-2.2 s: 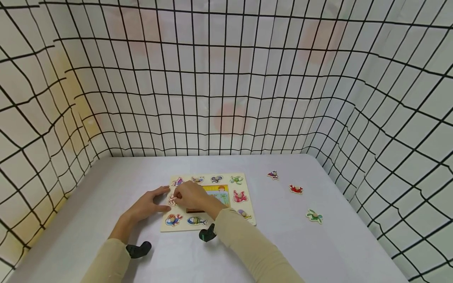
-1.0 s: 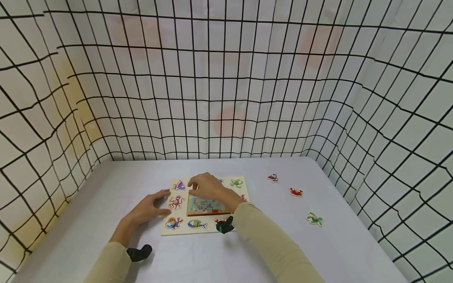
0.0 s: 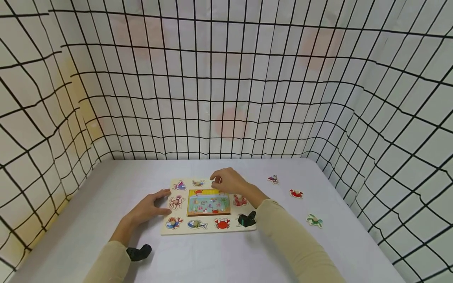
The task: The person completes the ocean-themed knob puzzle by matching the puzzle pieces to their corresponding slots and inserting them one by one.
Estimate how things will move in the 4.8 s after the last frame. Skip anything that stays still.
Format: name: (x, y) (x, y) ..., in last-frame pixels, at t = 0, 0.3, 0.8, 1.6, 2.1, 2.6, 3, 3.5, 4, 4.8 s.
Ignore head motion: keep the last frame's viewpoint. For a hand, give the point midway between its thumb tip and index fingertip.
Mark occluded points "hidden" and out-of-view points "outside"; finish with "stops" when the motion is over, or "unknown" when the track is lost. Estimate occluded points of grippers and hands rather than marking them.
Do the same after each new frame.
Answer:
purple angelfish puzzle piece: (273, 179) (273, 179) (273, 179) (273, 178) (273, 178) (272, 173) (264, 170) (256, 171) (249, 170) (231, 171)
right hand: (215, 183) (226, 180) (255, 172) (276, 176) (276, 177) (274, 174) (268, 171) (259, 171) (253, 170) (236, 171)

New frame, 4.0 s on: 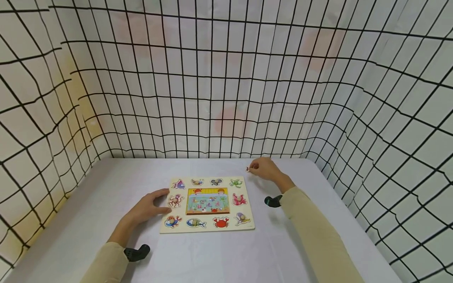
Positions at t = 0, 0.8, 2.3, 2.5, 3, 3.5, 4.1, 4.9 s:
purple angelfish puzzle piece: (248, 169) (231, 170) (188, 176) (183, 179) (178, 184) stops
right hand: (253, 170) (235, 171) (193, 177) (188, 179) (183, 184) (180, 185) (181, 182) (195, 174)

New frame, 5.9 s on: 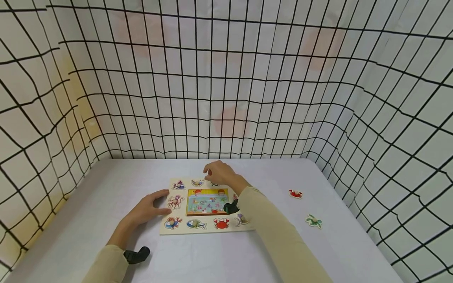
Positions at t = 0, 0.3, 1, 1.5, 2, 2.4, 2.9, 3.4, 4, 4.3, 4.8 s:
right hand: (208, 175) (212, 175) (223, 173) (230, 172) (241, 172) (252, 173) (268, 175) (281, 179) (292, 186) (296, 189) (297, 193)

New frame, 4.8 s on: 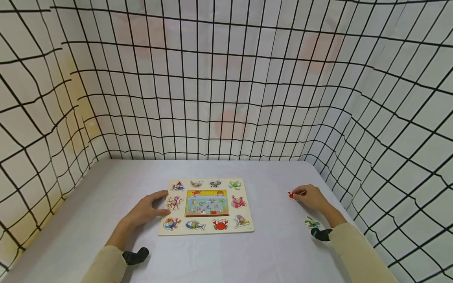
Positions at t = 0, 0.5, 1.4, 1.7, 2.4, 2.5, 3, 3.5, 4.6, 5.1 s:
red crab puzzle piece: (293, 195) (290, 193) (278, 190) (273, 190) (258, 194) (256, 195) (249, 197) (236, 203) (220, 216) (219, 223)
right hand: (295, 194) (292, 192) (281, 189) (276, 190) (261, 194) (259, 195) (252, 197) (239, 203) (223, 216) (222, 224)

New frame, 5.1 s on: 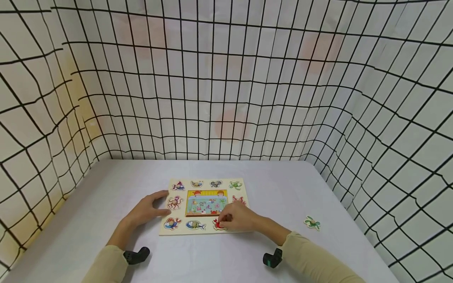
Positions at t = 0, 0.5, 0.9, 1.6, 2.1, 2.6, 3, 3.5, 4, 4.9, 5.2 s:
green turtle puzzle piece: (312, 223) (312, 223) (312, 223) (312, 223) (312, 223) (312, 223) (312, 223) (312, 223) (313, 223) (304, 217) (296, 208)
right hand: (222, 224) (222, 225) (223, 224) (235, 215) (248, 210) (266, 207) (283, 207) (301, 210) (315, 216) (305, 214) (298, 207)

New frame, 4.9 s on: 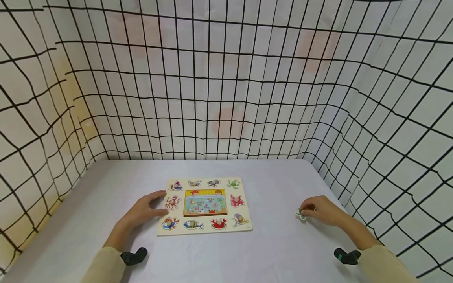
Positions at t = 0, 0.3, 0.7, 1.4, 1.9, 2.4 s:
green turtle puzzle piece: (302, 215) (294, 206) (288, 202) (272, 194) (253, 190) hidden
right hand: (303, 212) (296, 206) (290, 202) (273, 195) (255, 189) unknown

